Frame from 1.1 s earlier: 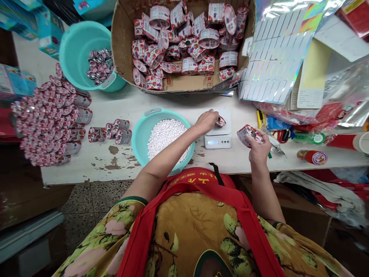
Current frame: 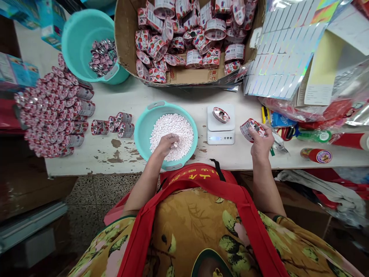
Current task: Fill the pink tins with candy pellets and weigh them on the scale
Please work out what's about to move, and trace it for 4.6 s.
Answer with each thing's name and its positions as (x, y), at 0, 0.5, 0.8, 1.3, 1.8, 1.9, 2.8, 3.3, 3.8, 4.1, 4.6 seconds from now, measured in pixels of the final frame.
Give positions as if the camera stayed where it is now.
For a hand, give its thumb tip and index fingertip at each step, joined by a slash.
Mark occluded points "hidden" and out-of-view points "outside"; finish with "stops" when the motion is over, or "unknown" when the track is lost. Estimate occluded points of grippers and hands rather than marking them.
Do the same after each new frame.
pink oval tin: (221, 115) (221, 115) (224, 116) (198, 102) (130, 111) (126, 114) stops
pink oval tin: (253, 130) (252, 130) (252, 130) (232, 117) (221, 115) stops
pink oval tin: hidden hidden hidden hidden (176, 55) (168, 53) (192, 121) (172, 139) (170, 138) (170, 136) (171, 135)
left hand: (179, 139)/(179, 139) (208, 121)/(205, 123) (226, 118)/(224, 113) (195, 108)/(190, 108) (131, 111)/(131, 114) (135, 118)/(137, 119) (178, 134)/(177, 135) (143, 128)/(149, 133) (145, 122)/(150, 130) (146, 119)/(151, 128) (147, 116)/(154, 125)
right hand: (249, 128)/(258, 124) (247, 128)/(255, 124) (248, 128)/(256, 124) (228, 118)/(235, 113) (176, 62)/(179, 49) (166, 59)/(172, 53) (186, 123)/(191, 113) (167, 146)/(167, 136) (167, 143)/(167, 135) (167, 141)/(167, 134) (166, 140)/(168, 133)

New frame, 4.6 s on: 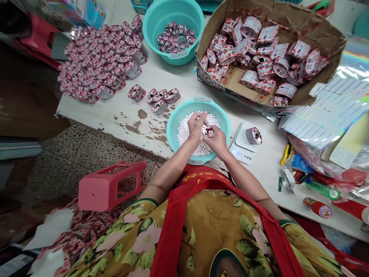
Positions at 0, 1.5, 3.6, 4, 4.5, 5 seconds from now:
pink oval tin: (208, 133) (210, 142) (257, 135) stops
pink oval tin: hidden hidden (257, 71) (246, 119) (218, 136) (206, 137)
left hand: (206, 108)/(202, 118) (195, 121)/(193, 125) (189, 96)/(188, 99) (212, 143)/(204, 137) (203, 130)/(200, 130) (199, 112)/(196, 120)
right hand: (202, 135)/(205, 130) (209, 147)/(209, 137) (262, 69)/(263, 71) (251, 117)/(252, 113) (213, 140)/(214, 132) (199, 140)/(202, 133)

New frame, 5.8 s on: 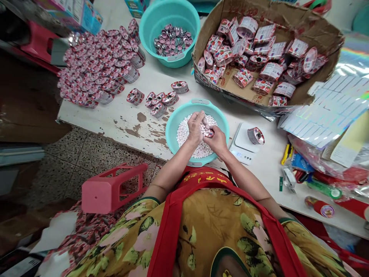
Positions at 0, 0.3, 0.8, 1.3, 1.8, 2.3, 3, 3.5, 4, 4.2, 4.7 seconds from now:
pink oval tin: (256, 136) (256, 136) (256, 136) (256, 136) (256, 136) (246, 121) (154, 121) (151, 121) stops
pink oval tin: (208, 133) (210, 132) (213, 134) (207, 135) (223, 142) (267, 144) (255, 134) stops
pink oval tin: (271, 72) (271, 72) (271, 72) (271, 72) (271, 72) (271, 72) (280, 70) (289, 69) (207, 137) (203, 138) (205, 136)
left hand: (204, 107)/(202, 118) (208, 106)/(205, 117) (198, 101)/(201, 113) (189, 112)/(194, 124) (212, 107)/(211, 115) (240, 123)/(241, 126) (155, 120)/(153, 121) (219, 142)/(216, 137) (195, 122)/(193, 126) (189, 117)/(191, 122) (197, 111)/(196, 122)
right hand: (203, 136)/(206, 130) (204, 136)/(208, 130) (207, 138)/(211, 129) (204, 138)/(207, 132) (223, 146)/(226, 138) (266, 141)/(272, 140) unknown

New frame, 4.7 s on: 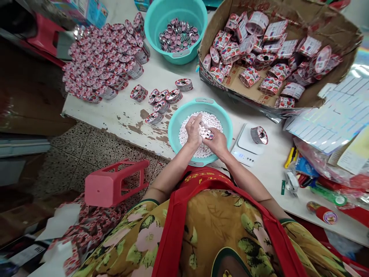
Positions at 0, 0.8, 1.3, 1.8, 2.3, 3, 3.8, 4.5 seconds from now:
pink oval tin: (208, 135) (213, 133) (214, 132) (230, 144) (279, 168) (277, 167) (278, 170) (280, 167)
left hand: (201, 110)/(199, 121) (211, 107)/(208, 117) (213, 106)/(211, 119) (208, 109)/(206, 122) (282, 112)/(269, 125) (265, 120)/(256, 126) (263, 139)/(262, 137) (259, 135)/(253, 138)
right hand: (203, 138)/(204, 131) (208, 136)/(209, 129) (207, 135)/(210, 129) (226, 147)/(229, 139) (274, 165)/(280, 164) (274, 165)/(280, 165) (275, 166)/(280, 165) (276, 164)/(282, 163)

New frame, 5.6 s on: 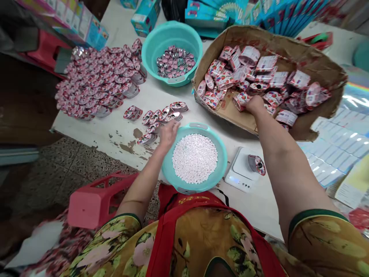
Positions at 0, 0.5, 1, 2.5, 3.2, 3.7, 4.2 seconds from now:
pink oval tin: (242, 101) (250, 103) (219, 166) (202, 161) (206, 168) (268, 196) (228, 175)
left hand: (178, 124)/(179, 124) (209, 173)/(204, 165) (190, 147)/(196, 154) (196, 141)/(195, 150) (178, 132)/(183, 144) (210, 145)/(205, 150) (243, 157)/(231, 169)
right hand: (242, 98)/(247, 100) (251, 106)/(259, 97) (211, 168)/(216, 155) (196, 164)/(199, 157) (199, 175)/(201, 161) (261, 197)/(268, 188) (222, 177)/(224, 169)

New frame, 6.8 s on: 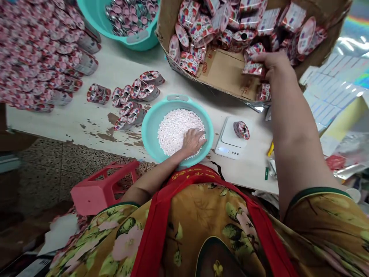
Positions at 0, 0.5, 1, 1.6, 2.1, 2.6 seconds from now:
pink oval tin: hidden (205, 129) (187, 139) (188, 134) stops
left hand: (203, 138)/(202, 133) (180, 135)/(177, 138) (166, 125)/(170, 131) (168, 118)/(173, 128) (174, 116)/(177, 128) (187, 115)/(184, 126)

